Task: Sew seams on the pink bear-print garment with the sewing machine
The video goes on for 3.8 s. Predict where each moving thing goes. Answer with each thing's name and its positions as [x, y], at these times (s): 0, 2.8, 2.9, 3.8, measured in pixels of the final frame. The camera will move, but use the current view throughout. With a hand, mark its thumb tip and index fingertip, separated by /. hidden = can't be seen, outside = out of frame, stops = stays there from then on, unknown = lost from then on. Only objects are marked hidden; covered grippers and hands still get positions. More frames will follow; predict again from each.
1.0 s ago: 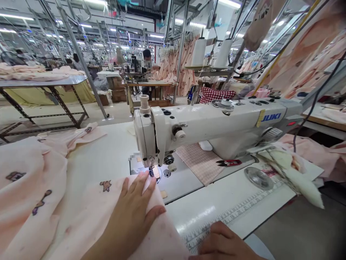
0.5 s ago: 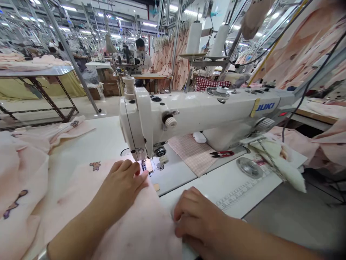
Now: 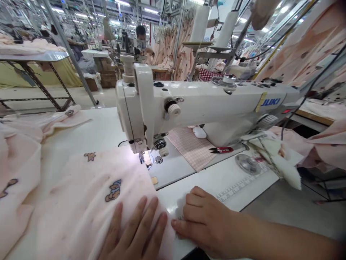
pink bear-print garment: [103, 206] hidden outside [73, 232]
right hand: [182, 230]/[177, 227] outside/[128, 233] outside/[154, 194] outside/[149, 247]

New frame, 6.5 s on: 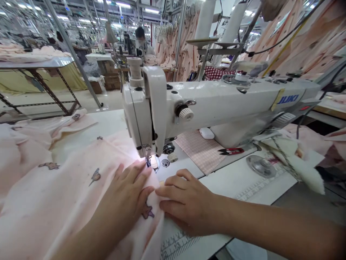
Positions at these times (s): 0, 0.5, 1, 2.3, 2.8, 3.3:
pink bear-print garment: [84, 202] [98, 170] [99, 155] [52, 229] [79, 231] [83, 226]
left hand: [148, 186]/[153, 172] [141, 178]/[146, 173] [147, 167]/[145, 167] [135, 184]/[134, 164] unknown
right hand: [170, 209]/[164, 207] [160, 190]/[159, 187] [155, 184]/[156, 179] outside [52, 242]/[41, 226] [171, 207]/[161, 201]

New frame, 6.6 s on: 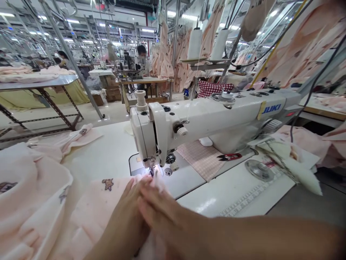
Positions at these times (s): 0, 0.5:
pink bear-print garment: [108, 217] [115, 214]

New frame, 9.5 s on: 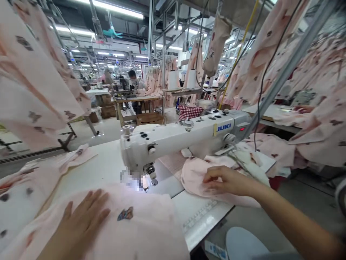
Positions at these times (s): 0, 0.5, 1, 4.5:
pink bear-print garment: hidden [123, 221] [85, 236] [112, 213]
small rounded pink fabric piece: [203, 178] [201, 176] [174, 224] [151, 220]
right hand: [207, 183]/[205, 184] [207, 158]/[205, 160] [183, 213]/[179, 211] [181, 235]/[177, 238]

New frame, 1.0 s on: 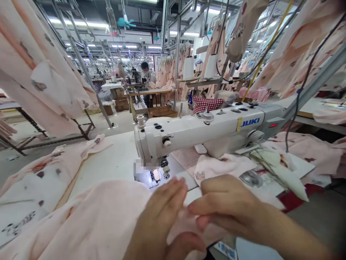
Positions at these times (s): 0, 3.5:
pink bear-print garment: [103, 220] [127, 200]
small rounded pink fabric piece: [192, 225] [163, 213]
left hand: [179, 223]/[181, 201] [156, 222]/[155, 203]
right hand: [204, 216]/[199, 213] [196, 234]/[190, 236]

